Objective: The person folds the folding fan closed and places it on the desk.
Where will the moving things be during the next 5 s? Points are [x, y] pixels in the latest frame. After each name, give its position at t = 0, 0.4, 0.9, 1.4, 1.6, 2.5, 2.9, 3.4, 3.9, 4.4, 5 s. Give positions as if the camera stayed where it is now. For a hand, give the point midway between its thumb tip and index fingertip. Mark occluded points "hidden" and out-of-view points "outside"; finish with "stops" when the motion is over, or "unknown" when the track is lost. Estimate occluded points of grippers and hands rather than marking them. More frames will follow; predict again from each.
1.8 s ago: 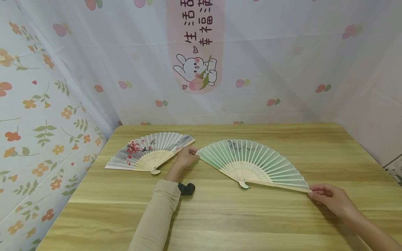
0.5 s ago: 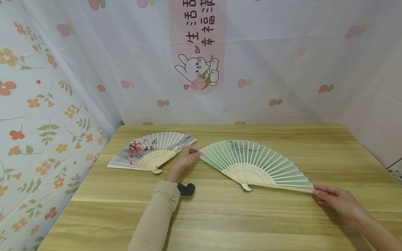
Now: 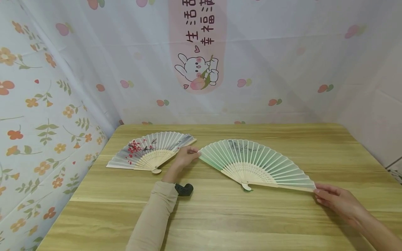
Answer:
green folding fan: [249, 162] [249, 162] [249, 158] [246, 155] [244, 153] [237, 141] [232, 137] [228, 132] [224, 129] [223, 131] [223, 135]
left hand: [201, 154] [202, 153] [201, 152] [198, 149] [196, 148] [183, 145] [177, 144] [170, 142] [164, 142] stops
right hand: [318, 190] [321, 189] [321, 185] [317, 179] [316, 178] [307, 165] [301, 160] [298, 154] [293, 148] [292, 147] [291, 145]

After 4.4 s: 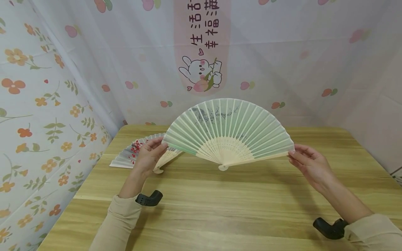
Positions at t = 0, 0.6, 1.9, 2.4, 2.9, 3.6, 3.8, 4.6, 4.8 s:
green folding fan: [225, 132] [226, 137] [229, 145] [230, 149] [231, 150] [231, 154] [231, 154] stops
left hand: [167, 142] [169, 142] [179, 140] [185, 141] [188, 141] [194, 141] [195, 141] [199, 139] [200, 139]
right hand: [294, 150] [293, 148] [289, 146] [287, 144] [285, 143] [280, 142] [279, 142] [271, 141] [270, 140]

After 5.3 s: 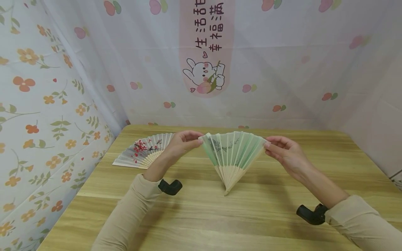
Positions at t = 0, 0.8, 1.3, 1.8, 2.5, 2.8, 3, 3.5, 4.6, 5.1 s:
left hand: [205, 139] [209, 138] [212, 137] [215, 137] [218, 136] [219, 136] [220, 136] [220, 136] [223, 135] [225, 135]
right hand: [270, 142] [265, 141] [262, 140] [259, 140] [256, 139] [255, 138] [254, 137] [251, 139] [251, 138] [248, 138]

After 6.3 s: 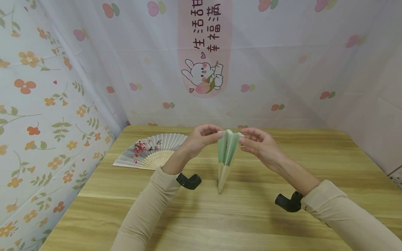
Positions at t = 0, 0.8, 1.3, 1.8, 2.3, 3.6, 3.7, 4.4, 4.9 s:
green folding fan: [225, 159] [228, 159] [228, 159] [227, 159] [229, 159] [230, 162] [231, 162] [233, 164] [238, 167]
left hand: [224, 134] [222, 136] [224, 136] [227, 137] [229, 138] [230, 138] [231, 138] [232, 136] [237, 136]

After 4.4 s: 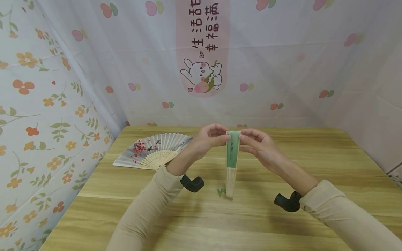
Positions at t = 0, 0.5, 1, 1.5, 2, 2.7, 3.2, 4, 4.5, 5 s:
green folding fan: [232, 163] [237, 166] [241, 166] [244, 168] [247, 169] [245, 171] stops
left hand: [231, 135] [236, 135] [240, 134] [243, 137] [245, 141] [243, 146] [242, 148] [241, 150] [239, 149] [237, 145]
right hand: [242, 136] [244, 134] [247, 135] [250, 139] [252, 142] [250, 146] stops

